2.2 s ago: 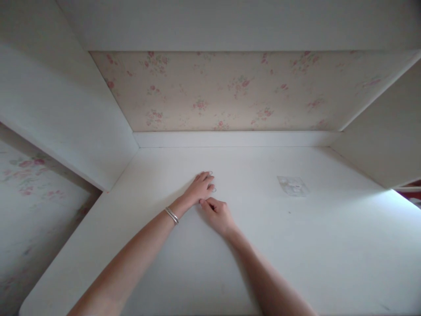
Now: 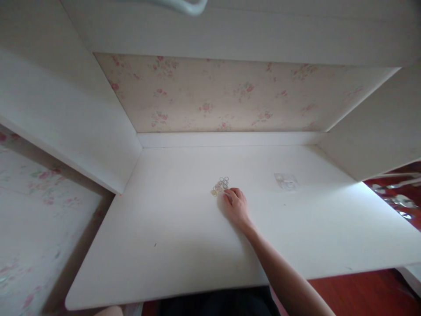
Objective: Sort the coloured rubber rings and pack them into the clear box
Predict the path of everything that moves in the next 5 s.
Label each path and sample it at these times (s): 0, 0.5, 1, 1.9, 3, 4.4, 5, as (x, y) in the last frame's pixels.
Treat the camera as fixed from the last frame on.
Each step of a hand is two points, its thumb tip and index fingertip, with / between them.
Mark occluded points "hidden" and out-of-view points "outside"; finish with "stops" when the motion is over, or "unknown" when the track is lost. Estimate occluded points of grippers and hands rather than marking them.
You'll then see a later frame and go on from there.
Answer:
right hand: (226, 196)/(224, 192) (227, 195)/(224, 191) (232, 188)/(229, 188) (228, 188)/(223, 184) (236, 193)/(230, 187) (236, 202)/(231, 201) (221, 196)/(218, 194)

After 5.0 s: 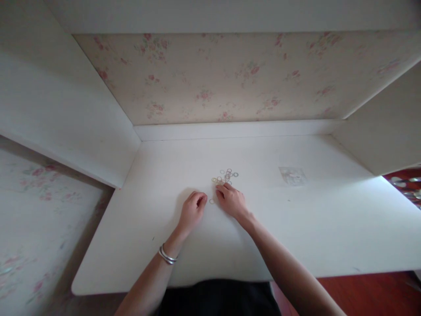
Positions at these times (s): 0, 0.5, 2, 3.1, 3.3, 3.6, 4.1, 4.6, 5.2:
yellow rubber ring: hidden hidden (214, 180) (215, 180) (216, 180) (216, 181) (212, 202) stops
left hand: (205, 197)/(207, 199) (208, 200)/(210, 202) (206, 199)/(208, 200) (213, 184)/(214, 181) (215, 181)/(215, 182) (213, 181)/(214, 182) (209, 201)/(211, 201) (214, 206)/(215, 203) (213, 205)/(214, 206)
right hand: (219, 191)/(216, 189) (223, 196)/(221, 198) (214, 205)/(211, 207) (215, 205)/(212, 205) (214, 204)/(212, 206) (215, 204)/(212, 205) (225, 196)/(222, 197) (225, 197)/(223, 198) (221, 197)/(218, 197)

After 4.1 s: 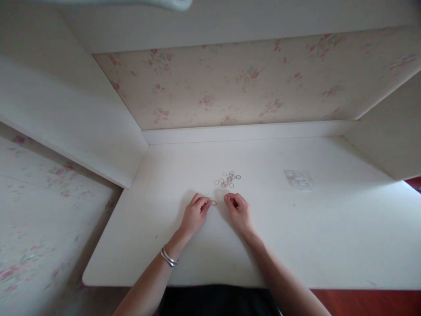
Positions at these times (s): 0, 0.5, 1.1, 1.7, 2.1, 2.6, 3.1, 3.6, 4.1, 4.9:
left hand: (210, 202)/(212, 202) (215, 207)/(216, 205) (214, 207)/(215, 207) (204, 198)/(207, 199) (202, 197)/(205, 199) (203, 198)/(206, 200) (204, 199)/(207, 201) (205, 200)/(208, 202) (210, 206)/(212, 201) (214, 207)/(215, 204)
right hand: (226, 198)/(224, 199) (226, 198)/(224, 200) (222, 198)/(220, 198) (219, 187)/(218, 190) (219, 199)/(217, 201) (214, 207)/(214, 208) (215, 207)/(215, 208) (215, 207)/(216, 209) (218, 208)/(219, 205) (220, 207)/(218, 206)

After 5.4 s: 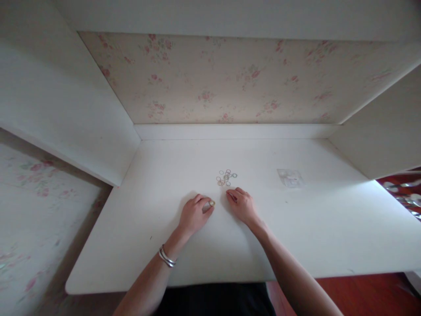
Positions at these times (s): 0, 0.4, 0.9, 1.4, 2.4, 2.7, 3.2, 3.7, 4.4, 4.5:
pink rubber ring: hidden hidden (226, 182) (219, 201) stops
left hand: (212, 207)/(212, 202) (212, 205)/(213, 203) (211, 205)/(212, 200) (207, 200)/(208, 198) (222, 186)/(222, 185) (222, 184)/(222, 186) (220, 190)/(221, 191) (221, 204)/(221, 205) stops
right hand: (229, 194)/(225, 195) (224, 186)/(222, 184) (227, 185)/(224, 185) (223, 204)/(219, 203) (236, 205)/(231, 205) (237, 205)/(231, 205) (237, 205)/(231, 205) (237, 205)/(231, 205) (228, 191)/(225, 188) (227, 189)/(224, 187)

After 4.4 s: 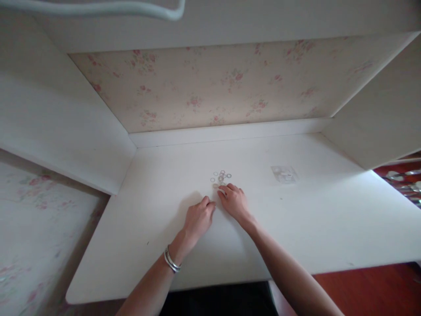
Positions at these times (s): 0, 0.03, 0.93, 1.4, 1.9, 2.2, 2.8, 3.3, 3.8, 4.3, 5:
left hand: (215, 208)/(216, 207) (214, 209)/(216, 206) (189, 210)/(192, 210) (190, 210)/(193, 210) (190, 211)/(193, 211) (191, 211)/(193, 211) (192, 208)/(195, 208) (220, 183)/(221, 183) (222, 179)/(223, 181) (213, 204)/(215, 204) (211, 207)/(213, 205)
right hand: (221, 191)/(218, 189) (220, 190)/(217, 188) (220, 194)/(219, 195) (215, 205)/(213, 206) (212, 207)/(212, 206) (212, 207)/(211, 207) (218, 204)/(216, 203) (232, 202)/(229, 203) stops

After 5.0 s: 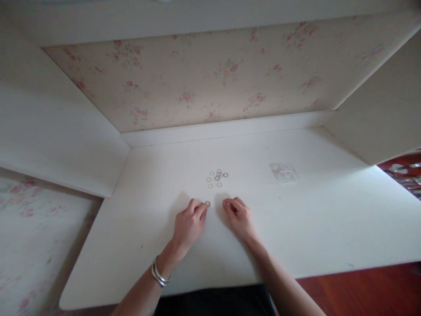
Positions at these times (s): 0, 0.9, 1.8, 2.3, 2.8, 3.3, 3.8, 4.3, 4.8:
yellow rubber ring: (210, 185) (210, 185) (210, 185) (210, 185) (210, 185) (210, 187) (200, 205) stops
left hand: (206, 210)/(208, 207) (183, 217)/(186, 217) (186, 218)/(189, 217) (186, 218)/(189, 218) (197, 197)/(200, 197) (209, 188)/(210, 191) (198, 203)/(200, 204) (200, 208)/(203, 208) (191, 211)/(193, 212)
right hand: (226, 204)/(222, 205) (208, 180)/(208, 184) (209, 207)/(207, 207) (210, 208)/(208, 208) (225, 213)/(222, 212) (228, 210)/(224, 210) (227, 210)/(223, 210) (226, 209)/(223, 210) (226, 203)/(223, 205)

